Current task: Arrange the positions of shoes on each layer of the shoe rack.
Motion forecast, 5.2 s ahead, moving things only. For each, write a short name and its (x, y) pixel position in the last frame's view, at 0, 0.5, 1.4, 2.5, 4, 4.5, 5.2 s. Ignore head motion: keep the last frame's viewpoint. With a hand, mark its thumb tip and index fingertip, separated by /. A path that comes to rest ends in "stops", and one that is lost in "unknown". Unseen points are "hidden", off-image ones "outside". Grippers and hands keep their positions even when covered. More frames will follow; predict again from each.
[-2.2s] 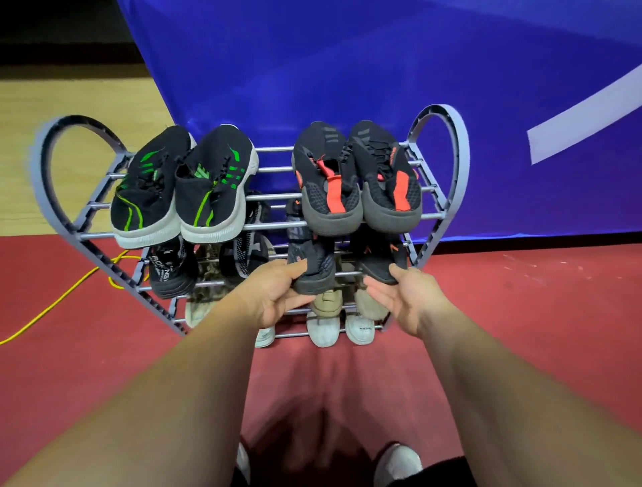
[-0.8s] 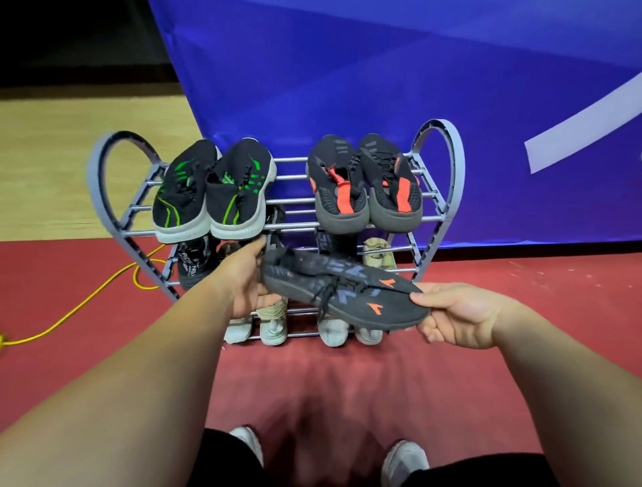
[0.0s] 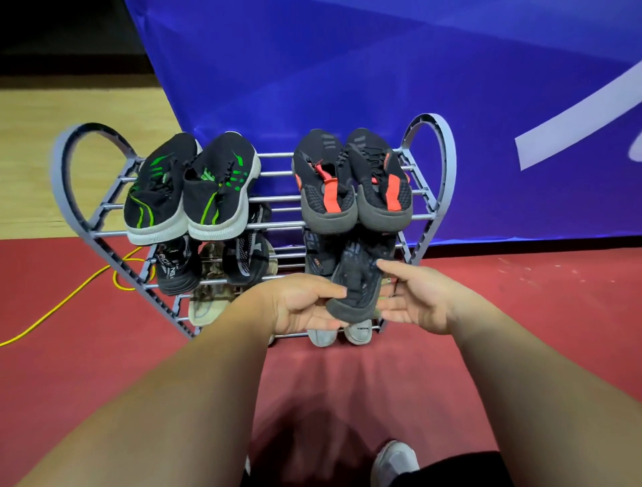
black sneaker with orange toe marks: (361, 273) (376, 255) (375, 254) (356, 253) stops
black sneaker with orange toe marks: (321, 253) (321, 253) (335, 257) (307, 247) stops
black and gray mesh sneaker: (247, 253) (247, 253) (247, 253) (247, 253) (228, 259) (239, 256) (270, 290)
black and gray mesh sneaker: (178, 265) (178, 265) (178, 265) (178, 265) (179, 261) (165, 264) (154, 271)
left hand: (345, 295)/(353, 298) (375, 276)/(366, 300) (345, 287)/(331, 285) (211, 289)/(205, 291) (199, 280)/(180, 266) (167, 260)/(154, 262) (203, 266)/(221, 289)
right hand: (374, 266)/(366, 281) (384, 270)/(375, 269) (388, 268)/(391, 256) (264, 306)/(276, 318) (228, 280)/(229, 287) (255, 265)/(267, 262) (350, 269)/(364, 285)

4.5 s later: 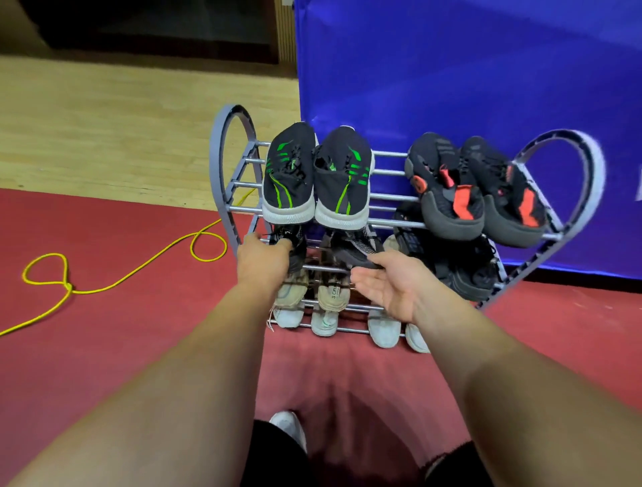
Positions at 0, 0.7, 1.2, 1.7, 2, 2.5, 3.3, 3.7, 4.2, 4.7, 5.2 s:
black and gray mesh sneaker: (353, 248) (403, 277) (369, 299) (356, 305) (354, 290) (349, 271) (336, 258) (337, 254) (336, 252) (332, 250) (330, 248)
left hand: (287, 241)/(269, 240) (331, 252)/(343, 277) (315, 319)/(317, 336) (314, 338)/(324, 342) (321, 318)/(328, 321) (336, 289)/(340, 297) (287, 267)/(269, 264) (297, 270)/(278, 247) (293, 268)/(273, 246) (300, 267)/(278, 245) (295, 267)/(271, 252)
right hand: (365, 258)/(368, 257) (502, 280)/(521, 299) (442, 258)/(453, 276) (405, 243)/(389, 255) (398, 253)/(387, 258) (362, 280)/(358, 285) (345, 277)/(344, 271) (318, 268)/(353, 250) (320, 273)/(355, 238) (315, 267)/(347, 234) (312, 269)/(341, 239)

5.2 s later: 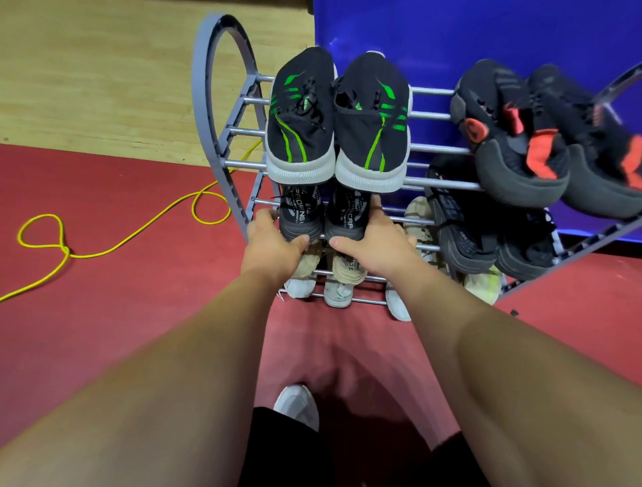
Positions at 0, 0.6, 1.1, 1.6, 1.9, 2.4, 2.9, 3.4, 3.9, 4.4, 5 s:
beige sneaker with lime stripe: (481, 285) (481, 285) (481, 285) (484, 290) (495, 285) (552, 310) (499, 375) (421, 352) (386, 333) (392, 328) (431, 297)
beige sneaker with lime stripe: (420, 223) (420, 223) (420, 223) (420, 223) (420, 223) (420, 223) (420, 223) (420, 223) (420, 223) (456, 279) (536, 304)
left hand: (307, 237)/(278, 218) (409, 308)/(397, 313) (440, 288)/(427, 289) (433, 279)/(430, 290) (431, 278)/(425, 282) (436, 303)/(422, 307) (466, 373)/(451, 365) (396, 364)/(395, 367) (361, 347)/(366, 349) (369, 341)/(369, 342) (431, 313)/(416, 313)
right hand: (328, 240)/(362, 202) (477, 354)/(482, 359) (512, 310)/(510, 314) (486, 292)/(478, 291) (490, 286)/(483, 284) (587, 324)/(598, 324) (571, 339)/(541, 330) (476, 326)/(475, 329) (429, 273)/(429, 283) (447, 290)/(444, 292) (526, 328)/(520, 329)

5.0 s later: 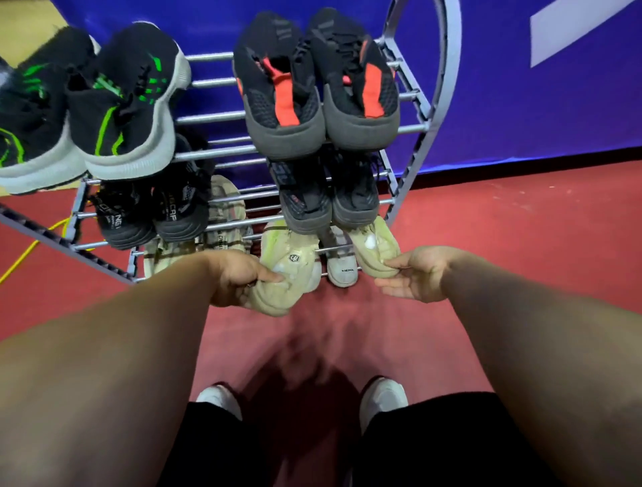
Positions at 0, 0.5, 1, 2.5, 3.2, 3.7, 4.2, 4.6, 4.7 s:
beige sneaker with lime stripe: (286, 266) (300, 255) (310, 253) (316, 245) (303, 228) (294, 216) stops
beige sneaker with lime stripe: (373, 246) (353, 248) (354, 249) (354, 239) stops
cream sneaker with pink and gray pattern: (227, 216) (227, 216) (227, 216) (227, 216) (227, 216) (227, 216) (227, 216) (220, 255) (218, 255)
left hand: (287, 282)/(283, 285) (303, 265)/(306, 270) (310, 267)/(311, 263) (312, 248)/(309, 251) (119, 384)/(106, 378) (104, 341)/(103, 335) (141, 284)/(142, 285) (160, 273)/(169, 276) (165, 273)/(172, 274)
right hand: (383, 269)/(380, 271) (359, 260)/(355, 262) (362, 262)/(356, 266) (367, 243)/(367, 247) (268, 328)/(273, 338) (198, 301)/(204, 303) (225, 257)/(225, 265) (222, 254)/(245, 245) (222, 256)/(231, 250)

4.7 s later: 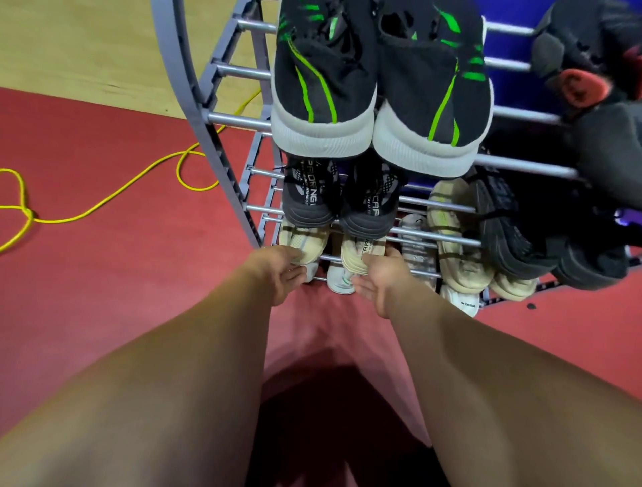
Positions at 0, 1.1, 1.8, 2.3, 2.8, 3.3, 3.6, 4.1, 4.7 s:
cream sneaker with pink and gray pattern: (304, 244) (239, 359) (334, 304) (303, 259) (308, 252) (310, 245) stops
left hand: (302, 254)/(305, 256) (168, 321)/(181, 316) (315, 269)/(315, 273) (301, 256)/(309, 272) (307, 270)/(312, 270) (312, 254)/(315, 256) stops
right hand: (363, 255)/(370, 249) (327, 285)/(343, 284) (346, 332)/(351, 340) (308, 261)/(312, 274) (360, 249)/(354, 259) (350, 260)/(342, 263) (349, 258)/(342, 260) (347, 256)/(342, 261) (346, 251)/(340, 257)

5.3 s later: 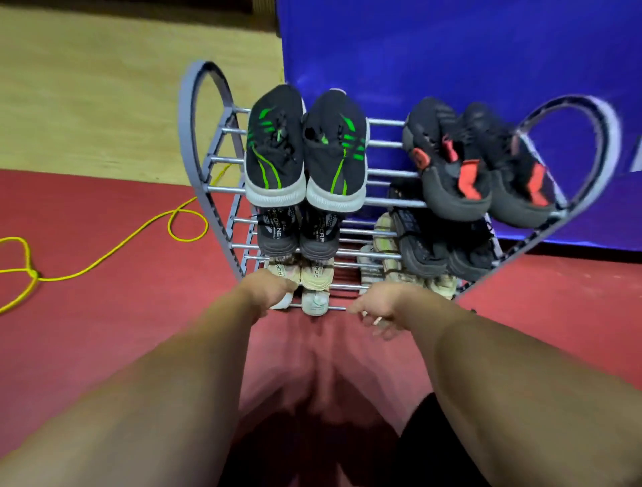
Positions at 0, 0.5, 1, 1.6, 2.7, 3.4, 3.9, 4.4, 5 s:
white sneaker: (371, 269) (371, 269) (371, 269) (371, 269) (379, 326) (368, 359) (376, 342) (378, 311) (354, 316)
left hand: (292, 288)/(286, 290) (352, 356)/(330, 324) (404, 325)/(391, 312) (383, 332)/(385, 333) (388, 355)/(383, 346) unknown
right hand: (349, 311)/(358, 316) (489, 368)/(501, 370) (477, 341)/(486, 344) (423, 331)/(425, 329) (405, 311)/(400, 331) (394, 323)/(387, 333) (408, 329)/(402, 341) (394, 324)/(385, 328) (421, 313)/(414, 322)

